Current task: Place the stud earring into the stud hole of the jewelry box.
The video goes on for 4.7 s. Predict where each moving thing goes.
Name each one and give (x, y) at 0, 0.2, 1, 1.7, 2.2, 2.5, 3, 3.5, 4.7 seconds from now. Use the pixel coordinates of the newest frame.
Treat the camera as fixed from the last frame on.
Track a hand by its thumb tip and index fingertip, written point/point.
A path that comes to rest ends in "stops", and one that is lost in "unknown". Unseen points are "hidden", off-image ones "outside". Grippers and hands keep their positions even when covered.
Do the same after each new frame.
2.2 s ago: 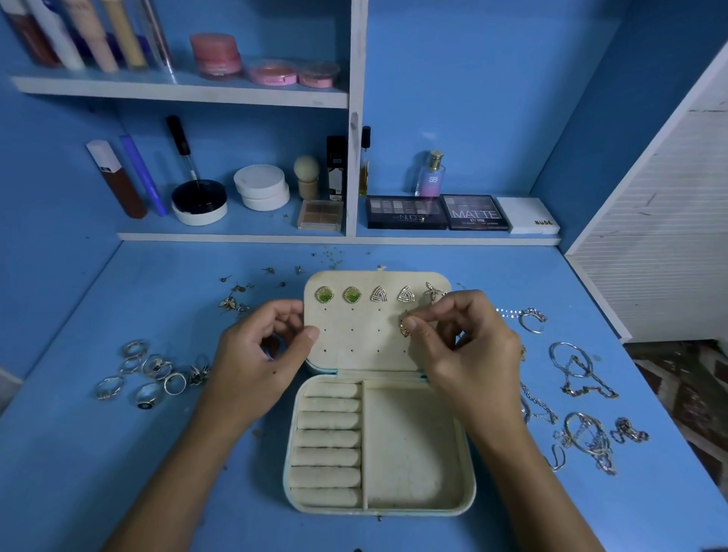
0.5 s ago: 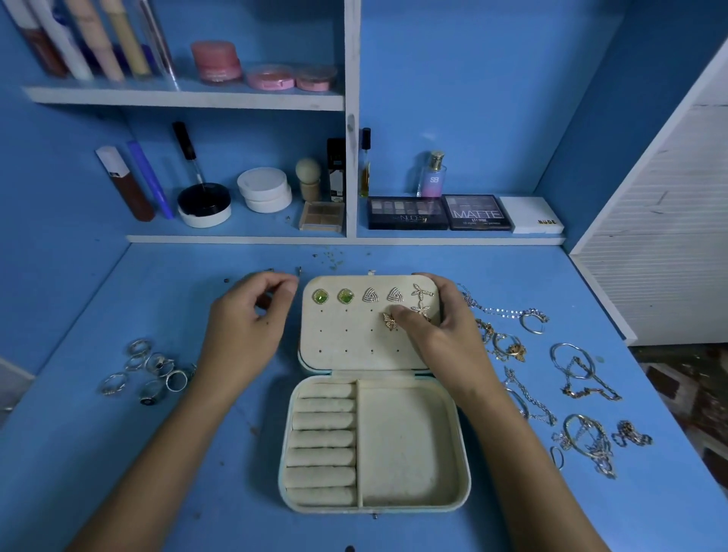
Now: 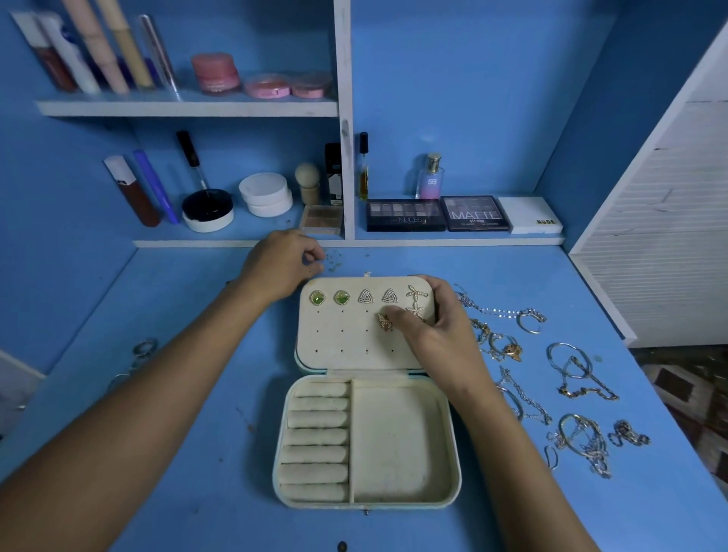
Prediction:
cream perforated earring panel of the jewelry box: (364, 323) (364, 323) (364, 321) (366, 371) (365, 394) (365, 403) stops
tiny clear earring back: hidden hidden (306, 251) (336, 270) (384, 341) (395, 376) (400, 395) stops
left hand: (321, 265)/(321, 258) (321, 263)/(322, 260) (299, 247)/(304, 243) (331, 272)/(337, 270) (382, 341)/(386, 338) (392, 378)/(401, 372) (401, 392)/(410, 391) (403, 394)/(410, 393) (404, 391)/(409, 399)
right hand: (387, 306)/(402, 283) (389, 307)/(402, 284) (391, 310)/(409, 280) (397, 385)/(418, 320) (409, 404)/(414, 374) (407, 412)/(414, 375) (407, 408)/(411, 376) (407, 408)/(412, 377) (411, 402)/(412, 374)

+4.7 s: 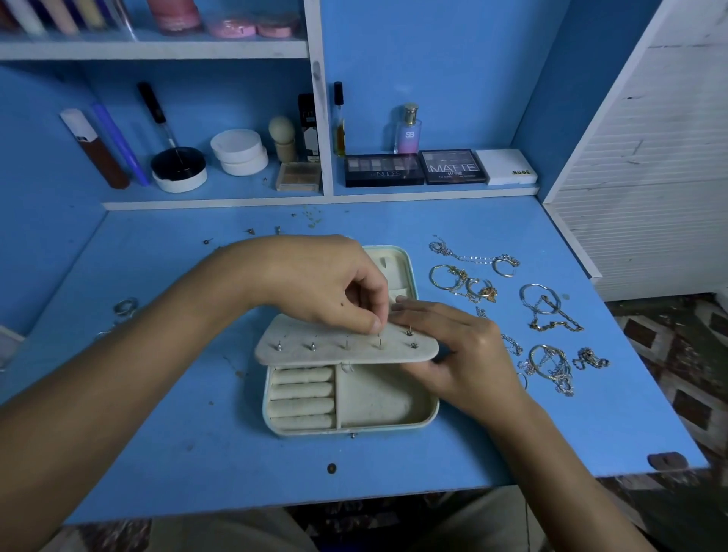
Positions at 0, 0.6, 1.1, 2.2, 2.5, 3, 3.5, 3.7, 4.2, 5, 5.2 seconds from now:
cream perforated earring panel of the jewelry box: (346, 344) (345, 345) (346, 338) (342, 267) (344, 275) stops
gold butterfly stud earring: (208, 262) (208, 262) (208, 262) (208, 262) (208, 262) (211, 262) (213, 263) (214, 262) (208, 257) (262, 231) (286, 242)
left hand: (384, 326)/(389, 332) (379, 330)/(384, 334) (377, 324)/(383, 327) (264, 241)/(282, 248) (284, 264)/(287, 254) (240, 244)/(246, 235) (214, 256)/(208, 262) (217, 258)/(208, 261) (210, 257)/(202, 261) (265, 234)/(246, 218) (283, 241)/(266, 237)
right hand: (391, 337)/(393, 315) (392, 338)/(393, 316) (396, 332)/(397, 311) (407, 220)/(384, 216) (401, 226)/(383, 228) stops

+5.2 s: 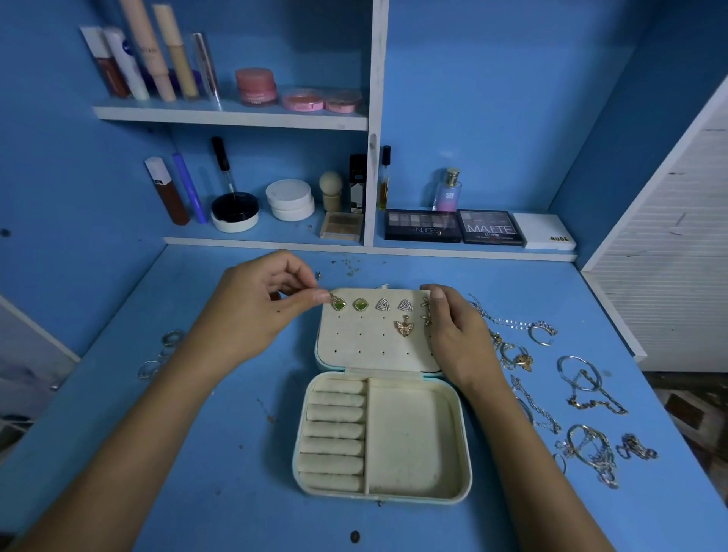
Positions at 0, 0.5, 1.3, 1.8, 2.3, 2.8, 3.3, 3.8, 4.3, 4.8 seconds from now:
gold butterfly stud earring: (332, 297) (364, 326) (382, 328) stops
left hand: (330, 296)/(315, 291) (356, 322)/(371, 314) (376, 323)/(384, 318) (380, 322)/(377, 308) (386, 317)/(377, 300) (383, 303)/(366, 284) (386, 307)/(363, 286) (383, 306)/(360, 287) (383, 306)/(360, 287) (385, 307)/(360, 293)
right hand: (438, 290)/(418, 289) (438, 290)/(418, 289) (438, 289)/(419, 289) (437, 289)/(419, 289) (438, 289)/(419, 287) (438, 286)/(418, 289) (439, 285)/(417, 292) (433, 283)/(414, 299) (384, 246)/(379, 256) (346, 256)/(350, 260)

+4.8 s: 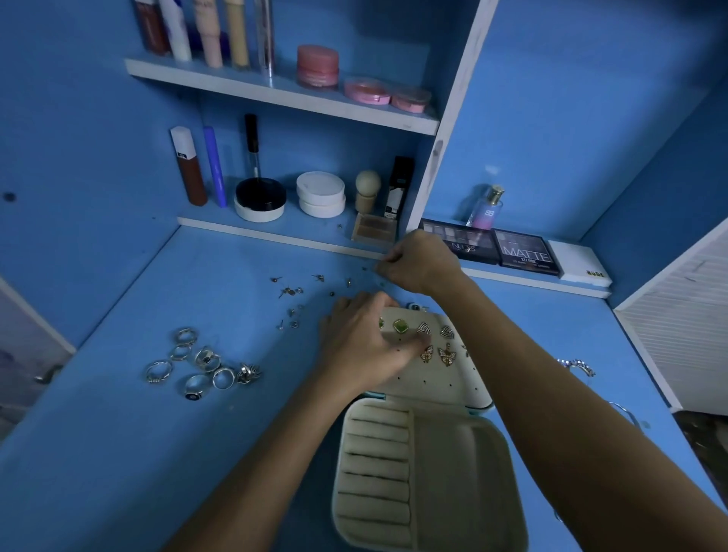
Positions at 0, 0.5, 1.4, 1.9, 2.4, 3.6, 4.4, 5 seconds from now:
cream perforated earring panel of the jewelry box: (423, 356) (423, 356) (432, 352) (432, 352) (432, 352) (447, 438) stops
tiny clear earring back: hidden (372, 275) (472, 261) (490, 285) (498, 291) (492, 351) (449, 406) (449, 429)
left hand: (429, 330)/(398, 310) (430, 332)/(400, 309) (444, 334)/(411, 296) (440, 330)/(412, 283) (441, 346)/(392, 315) (449, 466)/(382, 411) stops
right hand: (379, 265)/(382, 270) (385, 266)/(391, 265) (480, 270)/(473, 268) (498, 294)/(489, 291) (506, 293)/(496, 290) (495, 354)/(486, 353) (460, 405)/(439, 397) (453, 431)/(441, 389)

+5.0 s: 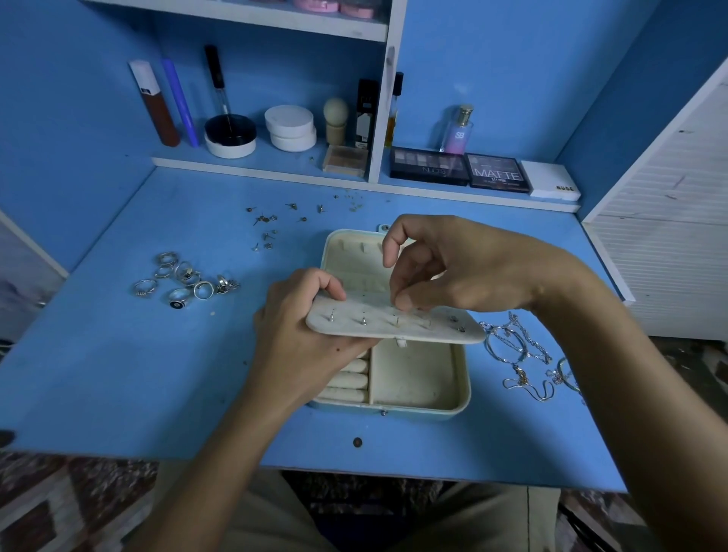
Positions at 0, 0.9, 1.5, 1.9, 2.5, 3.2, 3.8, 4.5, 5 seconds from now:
cream perforated earring panel of the jewelry box: (395, 318) (394, 318) (395, 322) (397, 311) (398, 260) (390, 253) (386, 261) stops
left hand: (392, 334)/(341, 300) (392, 336)/(343, 300) (387, 339)/(341, 298) (397, 325)/(342, 296) (404, 262)/(373, 245) (369, 254)/(329, 224) (341, 240)/(335, 231) (271, 213)/(261, 209) (265, 213)/(265, 214)
right hand: (401, 306)/(388, 270) (400, 308)/(383, 281) (402, 316)/(387, 290) (405, 291)/(395, 267) (477, 190)/(440, 206) (459, 194)/(426, 216) (455, 222)/(426, 222) stops

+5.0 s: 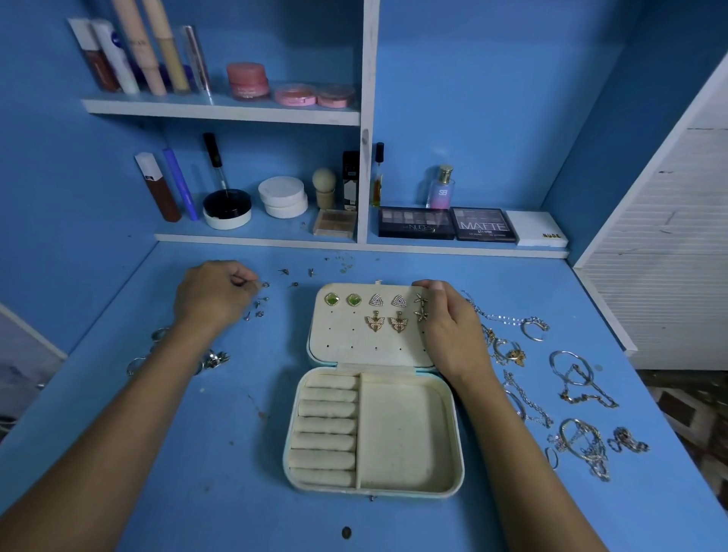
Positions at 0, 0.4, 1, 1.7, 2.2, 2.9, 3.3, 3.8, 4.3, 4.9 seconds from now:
small gold stud earring: (257, 285) (252, 279) (309, 276) (349, 318) (352, 320) (353, 313) hidden hidden hidden hidden
left hand: (257, 281)/(257, 282) (247, 274)/(253, 277) (305, 276)/(302, 275) (347, 314)/(339, 305) (349, 309)/(350, 296) (341, 286)/(339, 271) (353, 307)/(346, 290) (351, 309)/(339, 290) stops
right hand: (438, 283)/(411, 287) (439, 282)/(410, 287) (439, 282)/(411, 287) (439, 281)/(411, 286) (439, 281)/(411, 289) (439, 281)/(411, 285) (439, 278)/(411, 287) (434, 270)/(408, 293) (375, 251)/(378, 264) (356, 249)/(351, 253)

